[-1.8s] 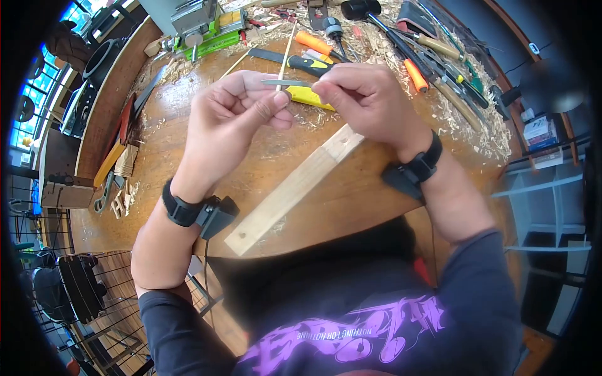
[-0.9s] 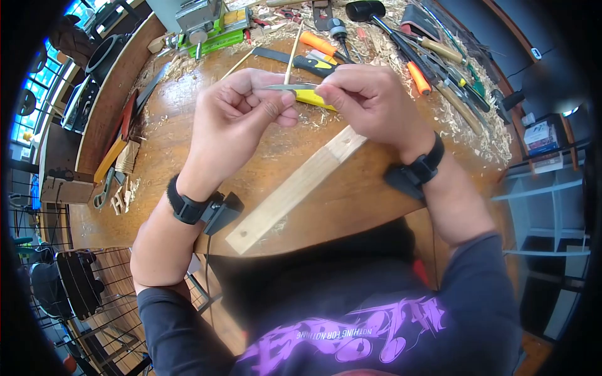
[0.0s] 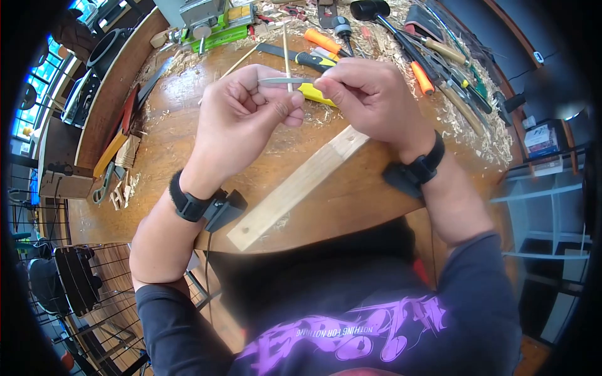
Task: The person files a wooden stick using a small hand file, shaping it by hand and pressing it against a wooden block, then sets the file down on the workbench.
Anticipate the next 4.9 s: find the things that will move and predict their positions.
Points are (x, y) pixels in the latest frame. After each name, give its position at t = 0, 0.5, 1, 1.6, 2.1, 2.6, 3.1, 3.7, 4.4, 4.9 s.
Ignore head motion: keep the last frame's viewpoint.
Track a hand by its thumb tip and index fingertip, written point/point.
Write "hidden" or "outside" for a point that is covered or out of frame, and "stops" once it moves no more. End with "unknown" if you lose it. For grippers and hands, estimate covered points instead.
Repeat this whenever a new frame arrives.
short thin wooden stick: (287, 61) (283, 64) (295, 56) (319, 88) (323, 77) (327, 75) (324, 82) (303, 75) (289, 66) (283, 66)
small red-handled metal file: (312, 81) (311, 84) (351, 49) (345, 67) (364, 55) (363, 53) (364, 54) (354, 48) (327, 72) (333, 71)
left hand: (290, 93)/(291, 83) (290, 95)/(288, 84) (293, 94)/(292, 84) (317, 117)/(316, 107) (309, 107)/(312, 107) (307, 106)/(311, 105) (296, 70)/(310, 87) (298, 88)/(306, 79) (287, 79)/(294, 63) (282, 77)/(289, 61)
right hand: (325, 85)/(326, 86) (324, 87)/(322, 87) (337, 70)/(341, 70) (325, 86)/(327, 83) (344, 62)/(336, 59) (333, 67)/(330, 64) (341, 65)/(327, 67) (355, 55)/(330, 77) (333, 78)/(331, 83) (334, 78)/(331, 78)

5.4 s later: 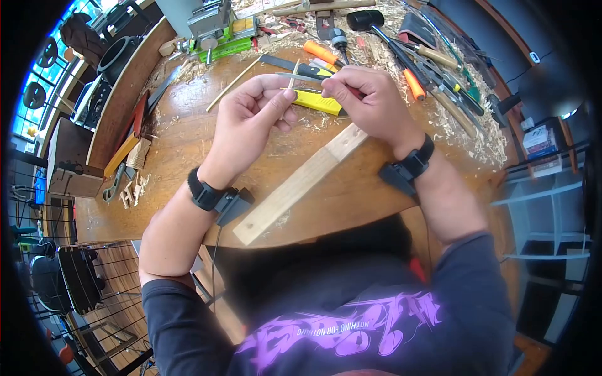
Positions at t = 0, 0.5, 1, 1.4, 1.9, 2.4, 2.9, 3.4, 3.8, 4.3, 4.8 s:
short thin wooden stick: (291, 87) (298, 94) (293, 90) (304, 100) (295, 97) (296, 99) (290, 96) (290, 115) (300, 162) stops
small red-handled metal file: (325, 83) (315, 91) (317, 92) (311, 93) (314, 91) (318, 86) (323, 79) (347, 65) (337, 127) (343, 154) (344, 164)
left hand: (291, 92)/(295, 85) (297, 104)/(303, 94) (294, 101)/(297, 86) (306, 112)/(307, 101) (298, 108)/(297, 96) (302, 108)/(301, 94) (293, 102)/(298, 85) (287, 111)/(298, 107) (301, 162)/(301, 161) (300, 166)/(304, 161) (301, 161)/(306, 146)
right hand: (326, 89)/(326, 85) (320, 94)/(322, 94) (322, 95)/(323, 95) (318, 98)/(320, 97) (321, 95)/(320, 93) (324, 92)/(320, 87) (327, 85)/(326, 84) (351, 63)/(352, 83) (340, 129)/(350, 130) (343, 153)/(356, 153) (344, 166)/(370, 176)

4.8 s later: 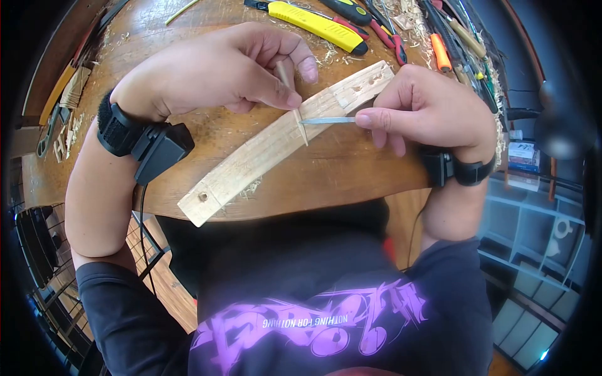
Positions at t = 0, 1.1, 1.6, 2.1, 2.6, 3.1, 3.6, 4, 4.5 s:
small red-handled metal file: (357, 119) (362, 101) (366, 108) (365, 105) (365, 107) (361, 103) (359, 107) (359, 108) (357, 118)
left hand: (298, 101)/(308, 82) (297, 107)/(302, 83) (296, 113)/(299, 86) (294, 113)/(304, 86) (298, 106)/(298, 101) (300, 104)/(291, 107) (298, 107)/(292, 108) (298, 109)/(292, 108) (289, 119)/(278, 116)
right hand: (360, 124)/(386, 145) (360, 96)/(402, 128) (374, 99)/(411, 137) (372, 99)/(404, 134) (372, 102)/(395, 137) (359, 99)/(392, 127) (359, 102)/(393, 129) (358, 106)/(397, 132) (353, 114)/(395, 150)

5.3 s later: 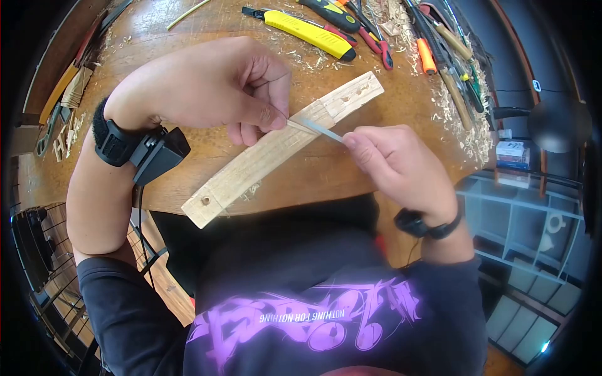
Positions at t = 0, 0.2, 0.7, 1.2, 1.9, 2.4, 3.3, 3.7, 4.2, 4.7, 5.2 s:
small red-handled metal file: (345, 142) (344, 144) (340, 151) (331, 153) (329, 156) (326, 152) (329, 153) (341, 154) (334, 160) (327, 159) (331, 164)
right hand: (348, 139)/(359, 156) (348, 141)/(359, 164) (343, 147)/(358, 174) (334, 155)/(355, 174) (334, 160)/(356, 179) (333, 158)/(355, 179) (334, 160)/(356, 179) (344, 150)/(367, 187) (336, 155)/(359, 193) (330, 158)/(352, 195) (332, 159)/(353, 201)

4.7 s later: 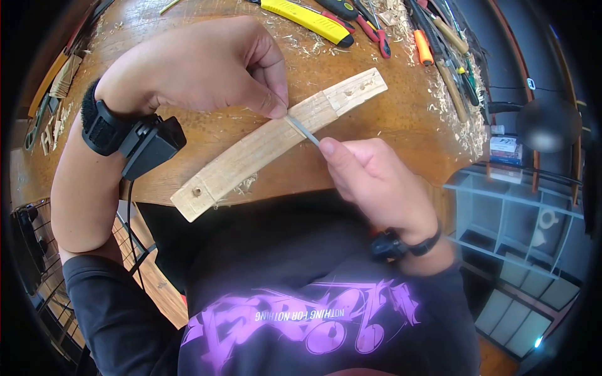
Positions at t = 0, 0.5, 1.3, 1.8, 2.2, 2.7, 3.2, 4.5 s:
left hand: (273, 113)/(270, 104) (273, 115)/(270, 102) (270, 113)/(250, 82) (267, 111)/(243, 78) (268, 113)/(247, 75) (272, 115)/(248, 77) (266, 112)/(245, 75) (264, 117)/(265, 107)
right hand: (326, 146)/(350, 187) (329, 148)/(351, 194) (327, 147)/(349, 192) (324, 145)/(346, 190) (328, 149)/(350, 193) (336, 147)/(355, 198) (322, 140)/(344, 190) (323, 153)/(355, 177)

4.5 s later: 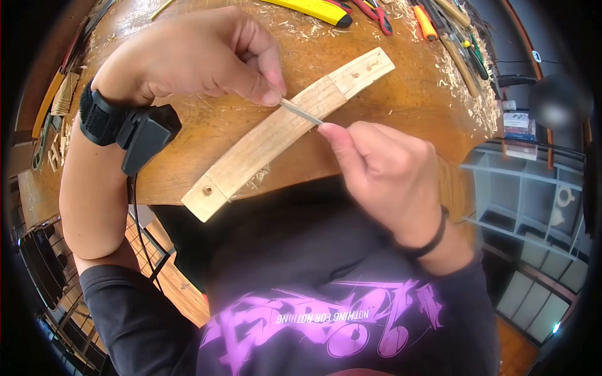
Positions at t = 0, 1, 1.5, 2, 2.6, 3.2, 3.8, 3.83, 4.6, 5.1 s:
short thin wooden stick: (283, 102) (287, 100) (293, 106) (295, 109) (293, 107) (290, 107) (290, 110) (289, 110) (294, 108) (293, 106)
small red-handled metal file: (324, 124) (339, 128) (362, 137) (334, 148) (333, 146) (326, 141) (322, 134) stops
left hand: (268, 104)/(268, 95) (273, 103)/(273, 93) (283, 105)/(281, 101) (282, 110)/(276, 86) (274, 103)/(257, 66) (278, 106)/(262, 65) (287, 109)/(246, 85) (286, 104)/(245, 79) (283, 105)/(259, 68) (282, 100)/(261, 61)
right hand: (332, 135)/(367, 158) (344, 134)/(370, 152) (366, 142)/(359, 154) (339, 155)/(336, 178) (338, 148)/(336, 178) (330, 141)/(332, 172) (324, 132)/(327, 167) (327, 137)/(330, 172) (326, 137)/(331, 173) (331, 136)/(335, 175)

